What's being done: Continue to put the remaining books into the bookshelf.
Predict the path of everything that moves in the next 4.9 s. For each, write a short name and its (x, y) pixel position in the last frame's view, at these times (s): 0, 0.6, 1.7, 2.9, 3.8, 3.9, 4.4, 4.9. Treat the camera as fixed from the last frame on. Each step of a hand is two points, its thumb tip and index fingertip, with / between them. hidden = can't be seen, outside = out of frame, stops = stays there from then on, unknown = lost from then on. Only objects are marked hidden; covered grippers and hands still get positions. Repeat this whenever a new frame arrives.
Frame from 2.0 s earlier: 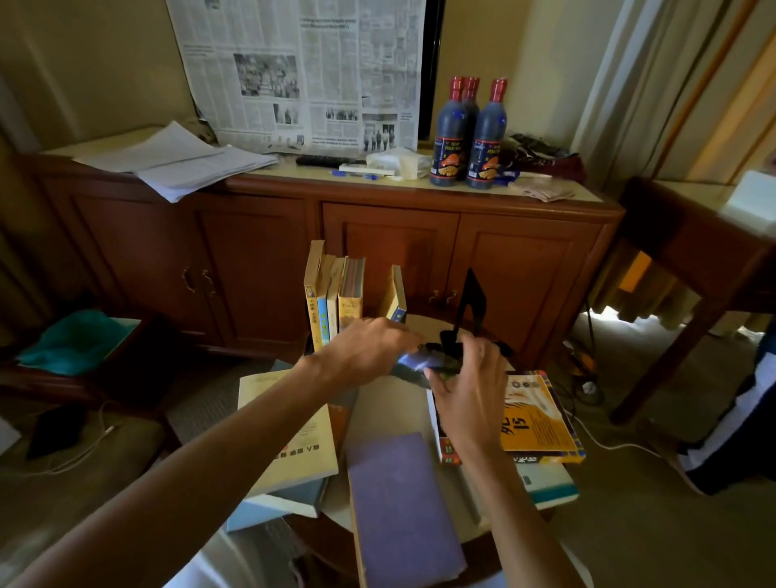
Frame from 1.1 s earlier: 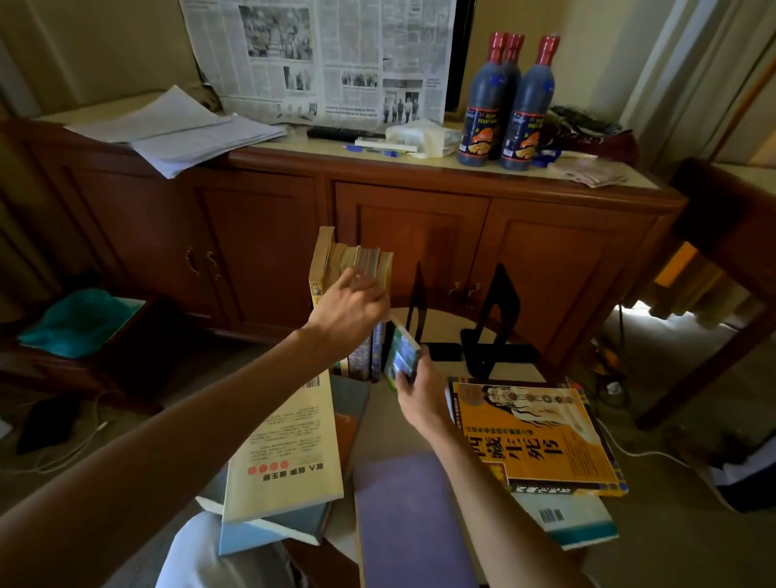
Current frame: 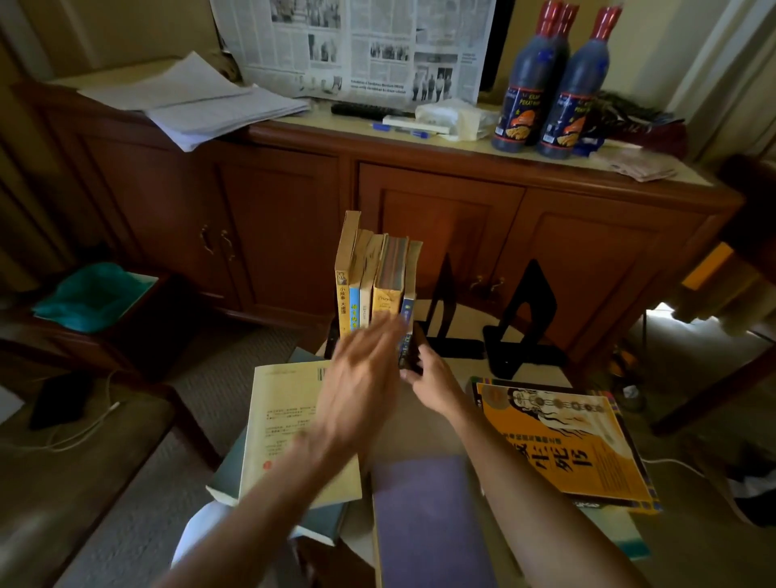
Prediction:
thick purple book with light blue spine: (429, 527) (432, 540) (427, 531) (481, 425) (450, 351) (450, 353) (446, 336) (433, 321)
slim book with navy spine: (410, 291) (410, 291) (410, 291) (408, 257) (399, 301) stops
left hand: (387, 356)/(405, 324) (438, 483)/(398, 459) (479, 487)/(450, 451) (435, 336)/(435, 282) (397, 330)/(398, 309) (389, 338)/(395, 309) (392, 346)/(400, 307) (395, 347)/(402, 313)
right hand: (400, 372)/(410, 341) (447, 518)/(463, 473) (447, 587)/(448, 526) (493, 438)/(507, 424) (432, 370)/(467, 360) (432, 373)/(466, 366) (422, 368)/(455, 362) (410, 349)/(439, 343)

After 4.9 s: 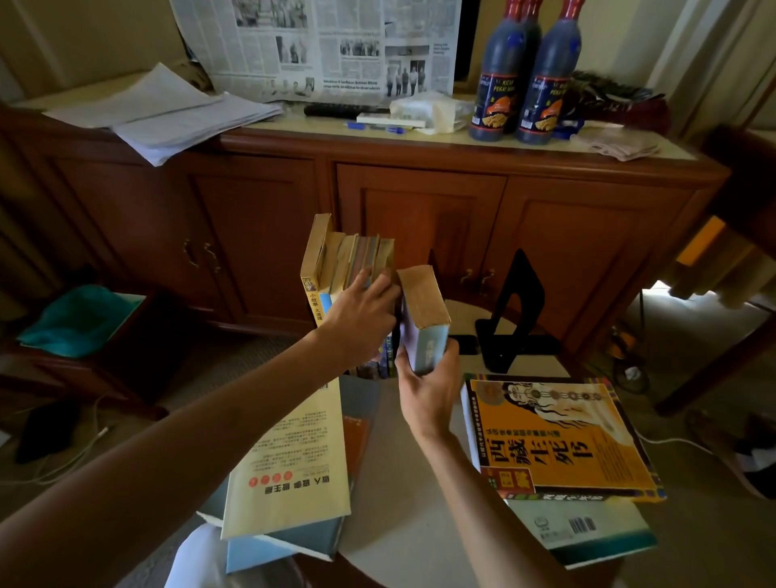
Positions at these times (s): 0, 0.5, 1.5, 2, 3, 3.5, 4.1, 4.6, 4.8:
small thin dark-spined booklet: (408, 355) (408, 355) hidden hidden hidden (392, 338) (393, 343) stops
thick purple book with light blue spine: (422, 320) (417, 342) (414, 327) (414, 317) (417, 309) (414, 306) stops
slim book with navy spine: (383, 303) (388, 325) (387, 312) (389, 313) (383, 325) stops
left hand: (382, 351)/(387, 315) (394, 301)/(406, 294) (406, 251)/(392, 253) (409, 252)/(392, 263) (416, 289)/(422, 273) (390, 292)/(412, 285) (405, 293)/(418, 276) stops
right hand: (397, 352)/(426, 343) (392, 397)/(414, 339) (402, 381)/(404, 331) (397, 362)/(414, 322) (414, 364)/(427, 348) (400, 363)/(396, 312) (395, 339)/(399, 346) (392, 339)/(395, 341) (393, 347)/(398, 334)

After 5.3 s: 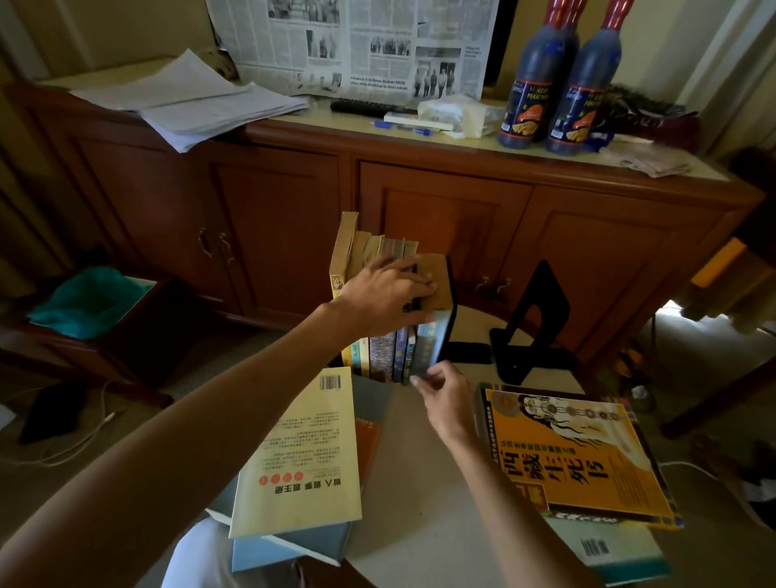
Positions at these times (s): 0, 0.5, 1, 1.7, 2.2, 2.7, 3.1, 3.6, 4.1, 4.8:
pale yellow paperback: (301, 456) (301, 456) (301, 456) (306, 445) (433, 516) (440, 525) stops
orange book with black Chinese title: (577, 453) (577, 453) (577, 453) (577, 453) (577, 453) (579, 464) (554, 488) (535, 413) (534, 378) (469, 317)
left hand: (434, 316)/(435, 283) (430, 332)/(442, 291) (418, 332)/(439, 283) (295, 443)/(255, 410) (312, 462)/(263, 419) (363, 477)/(334, 420) (479, 471)/(461, 468) (511, 398)/(524, 400) (408, 420)/(402, 406) (380, 425)/(355, 383)
right hand: (412, 380)/(425, 380) (404, 390)/(425, 353) (394, 382)/(433, 346) (333, 471)/(348, 473) (467, 560)/(476, 567) (496, 509)/(532, 445) (486, 535)/(483, 486) (520, 474)/(533, 442) (519, 392)/(528, 375) (442, 391)/(446, 361)

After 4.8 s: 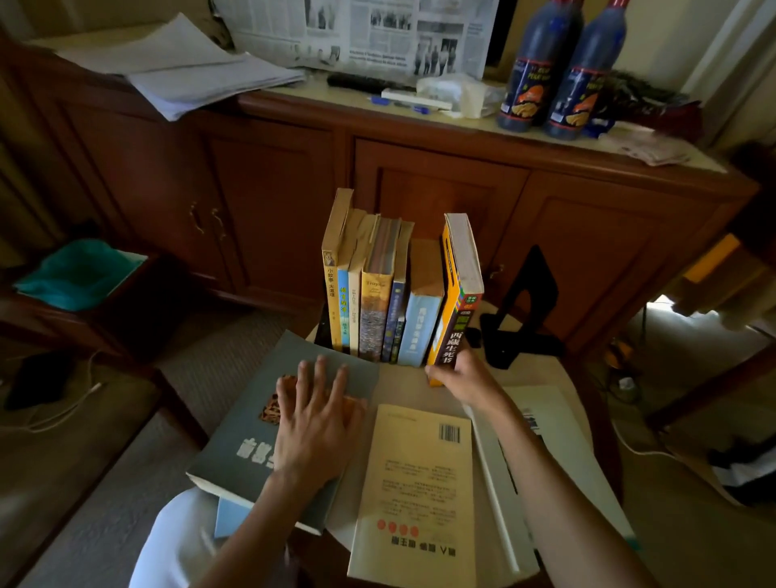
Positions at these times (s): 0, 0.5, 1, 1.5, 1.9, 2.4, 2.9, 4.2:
thick gray-green book with orange patch: (285, 427) (285, 427) (293, 432) (289, 424) (307, 443) (443, 408) (543, 350) (476, 284)
left hand: (365, 401)/(341, 360) (365, 401)/(344, 361) (294, 398)/(255, 405) (303, 379)/(273, 360) (328, 373)/(312, 368) (356, 343)/(367, 376) (348, 414)/(328, 375) (348, 412)/(329, 372)
right hand: (428, 372)/(434, 342) (419, 360)/(432, 338) (348, 476)/(346, 411) (352, 498)/(349, 431) (306, 537)/(340, 433) (442, 468)/(488, 426) (525, 357)/(546, 356) (443, 349)/(455, 333)

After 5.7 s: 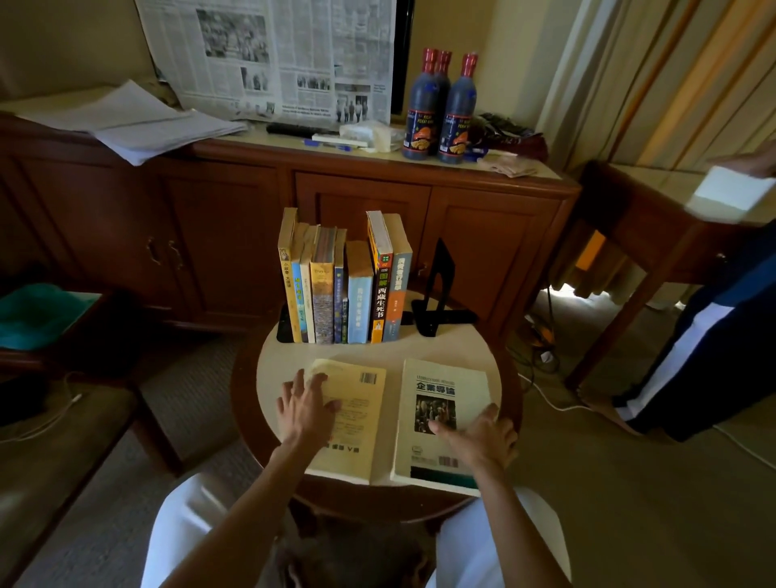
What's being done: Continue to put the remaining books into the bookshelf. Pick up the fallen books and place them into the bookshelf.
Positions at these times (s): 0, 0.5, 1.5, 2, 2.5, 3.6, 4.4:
white book with teal stripe: (441, 422) (430, 419) (443, 349) (433, 279) (416, 282) stops
small light blue and white booklet: (229, 510) (229, 510) (229, 510) (229, 510) (229, 510) (229, 510) (228, 527)
left hand: (337, 402)/(323, 372) (412, 452)/(381, 403) (375, 321)/(371, 317) (349, 367)/(325, 343) (347, 360)/(323, 338) (203, 455)/(204, 469) (180, 543)/(163, 534)
right hand: (432, 425)/(490, 414) (442, 408)/(448, 410) (438, 377)/(443, 363) (422, 303)/(435, 301) (392, 338)/(395, 322) (326, 434)/(333, 415) (231, 542)/(251, 528)

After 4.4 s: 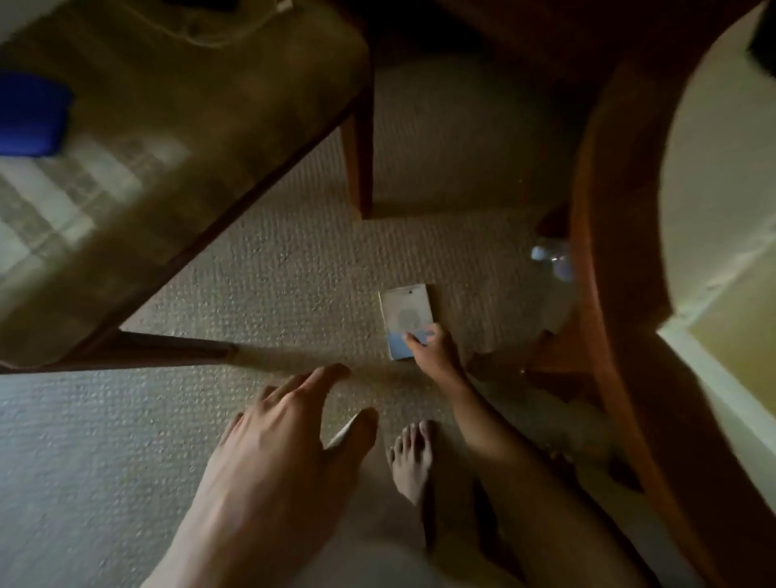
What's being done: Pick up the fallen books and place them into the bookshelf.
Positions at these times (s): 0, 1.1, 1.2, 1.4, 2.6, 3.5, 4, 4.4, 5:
small light blue and white booklet: (406, 320) (411, 311) (445, 343) (731, 567) outside outside outside outside outside
left hand: (391, 402)/(361, 344) (360, 410)/(345, 376) (366, 419)/(351, 400) (505, 572)/(552, 514) outside outside outside outside outside
right hand: (403, 336)/(424, 331) (426, 343)/(445, 294) (464, 396)/(501, 329) outside outside outside outside outside outside

